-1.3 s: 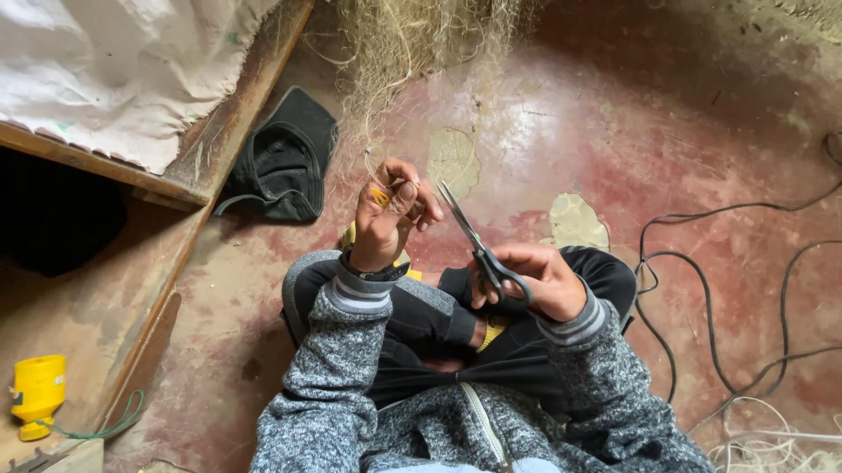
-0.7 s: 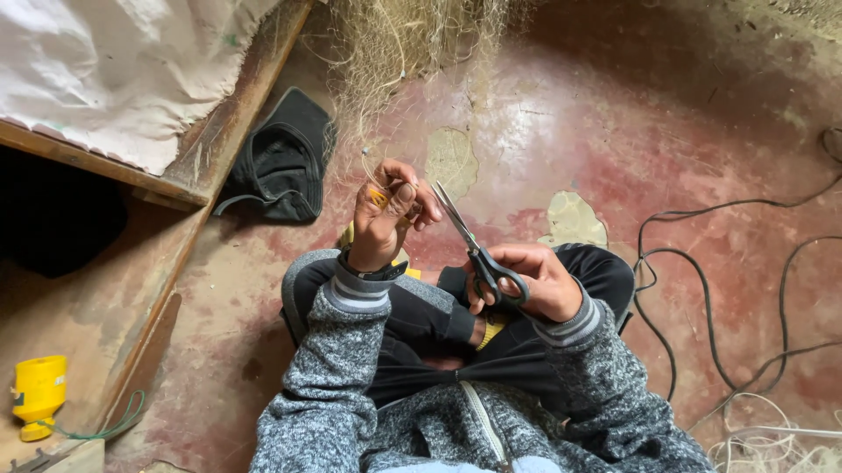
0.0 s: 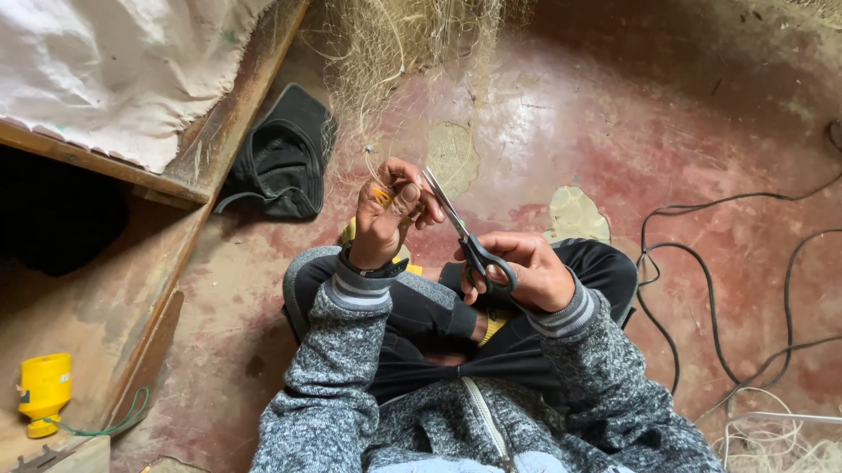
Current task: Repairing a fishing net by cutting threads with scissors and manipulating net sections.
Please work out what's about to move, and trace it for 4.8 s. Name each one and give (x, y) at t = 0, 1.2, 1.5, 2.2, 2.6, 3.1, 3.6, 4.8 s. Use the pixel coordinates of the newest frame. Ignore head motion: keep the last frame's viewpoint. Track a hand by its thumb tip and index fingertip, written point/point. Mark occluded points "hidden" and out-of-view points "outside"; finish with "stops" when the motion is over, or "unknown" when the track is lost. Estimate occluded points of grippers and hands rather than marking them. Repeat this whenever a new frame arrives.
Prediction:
black-handled scissors: (467, 238) (482, 226) (466, 218) (460, 213) (460, 213) (485, 225) (494, 221) (488, 232)
orange netting needle: (383, 197) (378, 198) (377, 199) (379, 198) (379, 198) (376, 199) (379, 196) (481, 178)
left hand: (414, 186)/(415, 184) (405, 186)/(407, 184) (404, 186)/(406, 187) (407, 189)/(409, 190) (408, 192)/(410, 190) (404, 189)/(406, 188) (406, 179)/(408, 176) (400, 174)/(404, 175)
right hand: (485, 274)/(458, 258) (484, 256)/(494, 224) (467, 247)/(479, 218) (460, 243)/(472, 213) (462, 242)/(471, 212) (490, 246)/(495, 220) (500, 233)/(506, 231) (479, 182)/(470, 184)

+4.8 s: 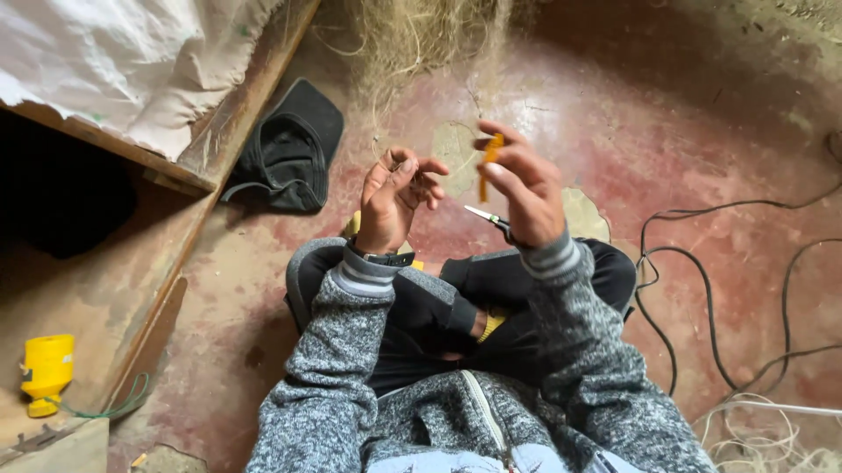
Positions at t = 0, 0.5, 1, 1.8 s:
orange netting needle: (489, 164) (481, 169) (486, 170) (514, 146)
left hand: (409, 161)/(414, 162) (428, 171)/(431, 167) (425, 175)/(426, 166) (433, 185)/(441, 182)
right hand: (487, 168)/(478, 170) (483, 170)/(480, 173) (483, 167)/(478, 175) (516, 146)/(513, 150)

